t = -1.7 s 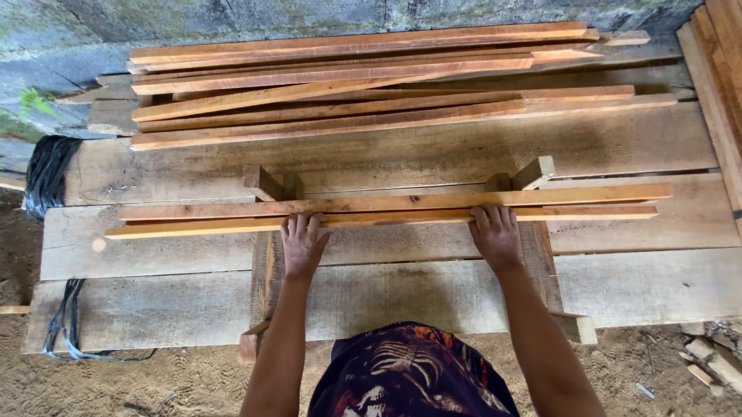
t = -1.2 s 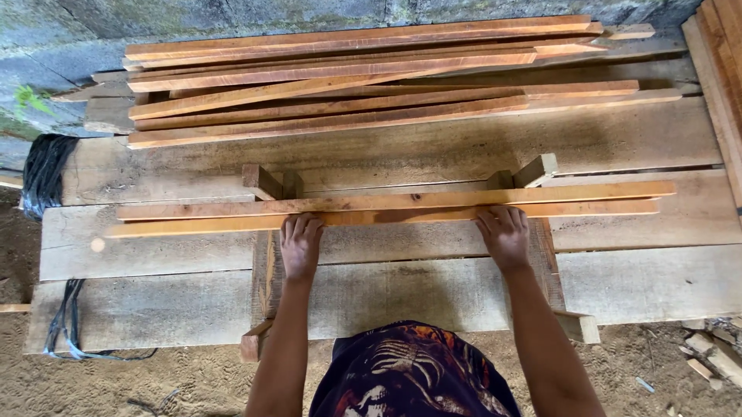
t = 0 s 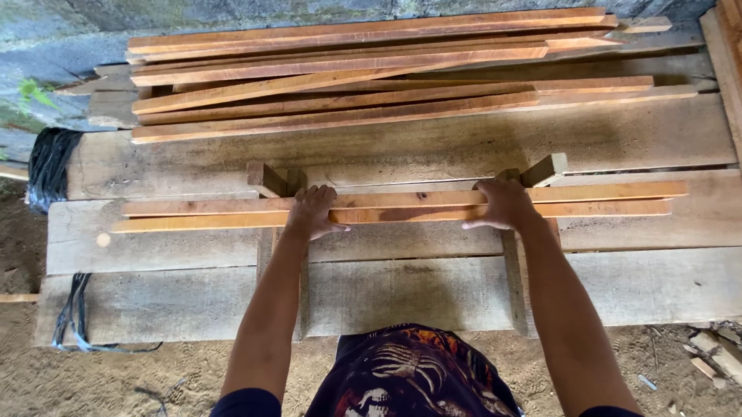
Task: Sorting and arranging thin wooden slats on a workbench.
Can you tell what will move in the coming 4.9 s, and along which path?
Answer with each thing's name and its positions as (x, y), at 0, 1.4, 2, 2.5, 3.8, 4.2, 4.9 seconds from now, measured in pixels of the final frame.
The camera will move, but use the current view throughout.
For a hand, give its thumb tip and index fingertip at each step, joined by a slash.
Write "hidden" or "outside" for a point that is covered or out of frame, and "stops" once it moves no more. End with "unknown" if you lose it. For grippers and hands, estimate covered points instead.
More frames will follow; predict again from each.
reddish-brown saw-marked slat: (340, 66) (340, 66) (340, 66) (340, 66) (344, 109) (348, 120) (354, 99)
slat with pointed end: (371, 53) (371, 53) (374, 49) (388, 144) stops
left hand: (347, 230)/(331, 199) (327, 103)/(325, 95) (306, 56)/(297, 53) (311, 39)/(303, 42) (332, 136)/(315, 115) (315, 136)/(306, 122) (324, 114)/(306, 94)
right hand: (466, 228)/(477, 197) (451, 86)/(454, 70) (445, 47)/(452, 31) (442, 35)/(452, 28) (429, 119)/(442, 97) (446, 122)/(452, 106) (458, 115)/(472, 88)

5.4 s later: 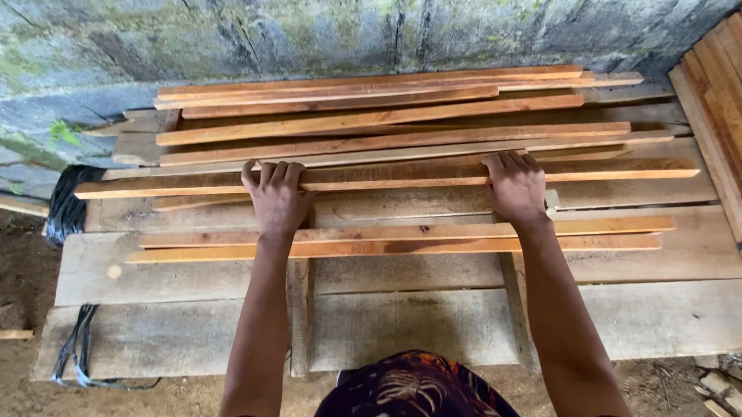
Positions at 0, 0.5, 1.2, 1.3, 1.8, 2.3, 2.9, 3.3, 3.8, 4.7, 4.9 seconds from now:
reddish-brown saw-marked slat: (388, 177) (393, 241) (412, 252) (411, 252) (398, 250) (393, 259) (397, 247) (393, 247) (401, 249) (400, 244) (401, 242)
left hand: (312, 186)/(301, 170) (332, 253)/(316, 235) (339, 266)/(330, 245) (337, 268)/(331, 249) (338, 262)/(331, 245) (340, 269)/(328, 255) (340, 261)/(332, 231) (391, 262)/(374, 228) (338, 262)/(329, 235) (354, 259)/(345, 229) (364, 235)/(351, 232)
right hand: (486, 184)/(488, 163) (470, 246)/(479, 229) (467, 258)/(472, 243) (465, 260)/(471, 247) (468, 258)/(471, 242) (469, 260)/(474, 246) (461, 255)/(475, 224) (424, 256)/(427, 222) (469, 255)/(482, 226) (434, 258)/(441, 228) (433, 255)/(440, 227)

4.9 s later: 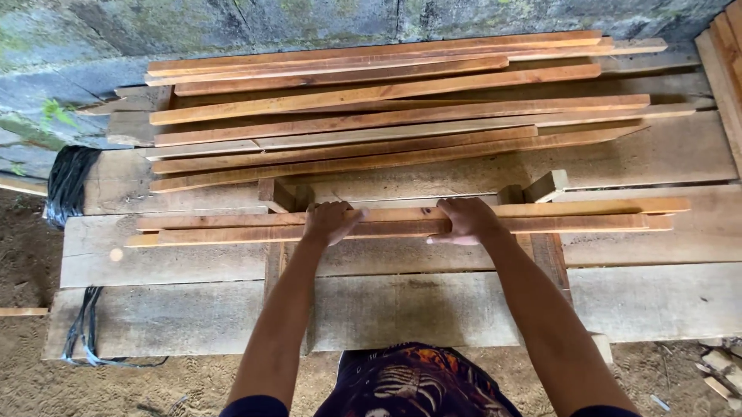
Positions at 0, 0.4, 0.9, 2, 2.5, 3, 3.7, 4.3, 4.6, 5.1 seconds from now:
slat with pointed end: (399, 159) (399, 159) (399, 159) (401, 156) (406, 169) (406, 133) (424, 190) (405, 274) (419, 278) (421, 277)
left hand: (364, 220)/(350, 216) (351, 203)/(343, 217) (352, 203)/(349, 216) (350, 177)/(344, 160) (350, 186)/(344, 170) (353, 151)/(342, 123) (345, 194)/(338, 183) (351, 285)/(343, 268) stops
right hand: (435, 240)/(443, 211) (438, 210)/(448, 210) (445, 195)/(460, 211) (447, 172)/(448, 143) (449, 171)/(452, 153) (478, 142)/(483, 118) (499, 191)/(507, 176) (459, 284)/(479, 264) (455, 290)/(473, 269) (468, 286)/(480, 271)

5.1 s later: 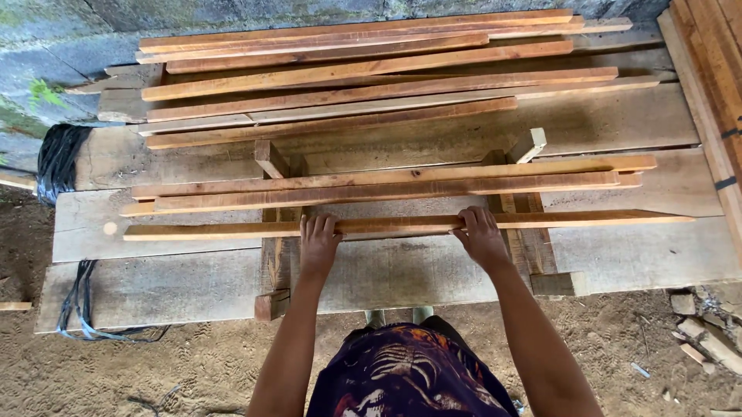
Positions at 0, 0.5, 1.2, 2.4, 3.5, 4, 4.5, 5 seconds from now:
slat with pointed end: (406, 224) (404, 217) (398, 208) (401, 216) (398, 208) stops
left hand: (342, 235)/(336, 220) (342, 225)/(336, 216) (337, 223)/(334, 208) (336, 228)/(330, 224) (377, 221)/(381, 181) (341, 218)/(344, 209) (343, 221)/(342, 212) (349, 217)/(351, 205)
right hand: (450, 231)/(461, 217) (449, 223)/(456, 216) (452, 212)/(457, 201) (452, 218)/(456, 212) (400, 206)/(386, 181) (438, 210)/(441, 203) (434, 215)/(438, 204) (441, 209)/(443, 192)

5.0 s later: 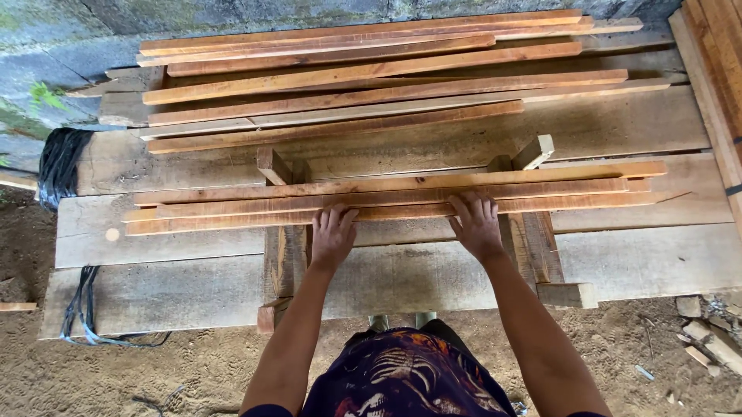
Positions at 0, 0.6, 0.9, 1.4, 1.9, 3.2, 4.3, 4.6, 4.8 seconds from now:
long reddish-orange slat: (387, 94) (387, 94) (387, 94) (387, 94) (387, 94) (389, 81) (394, 84) (403, 104) (407, 134)
left hand: (355, 222)/(356, 210) (362, 223)/(364, 177) (373, 212)/(367, 174) (362, 184)/(346, 186) (358, 172)/(343, 193) (325, 102)/(320, 85) (323, 104)/(308, 90) (326, 136)/(307, 111) (341, 150)/(318, 128)
right hand: (448, 214)/(450, 197) (416, 221)/(412, 171) (417, 221)/(414, 173) (404, 203)/(425, 181) (408, 172)/(426, 182) (426, 85)/(430, 64) (444, 91)/(457, 62) (458, 114)/(477, 87) (466, 145)/(481, 114)

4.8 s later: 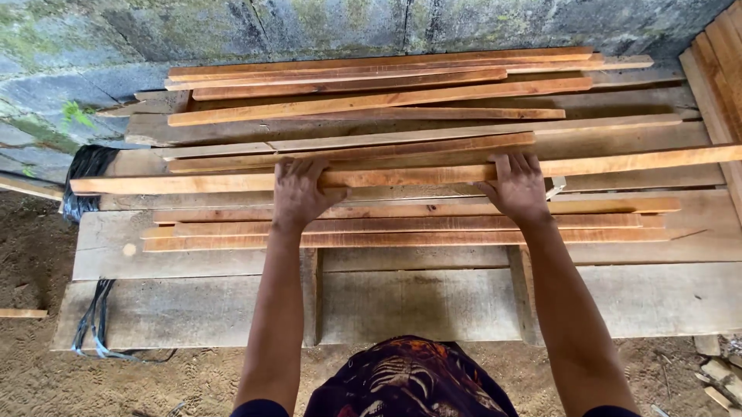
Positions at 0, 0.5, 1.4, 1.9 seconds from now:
long reddish-orange slat: (415, 176) (431, 234) (418, 244) (422, 244)
left hand: (349, 189)/(328, 167) (353, 242)/(339, 227) (353, 256)/(343, 218) (387, 259)/(392, 209)
right hand: (474, 188)/(490, 159) (464, 238)/(478, 219) (461, 256)/(465, 214) (418, 260)/(404, 211)

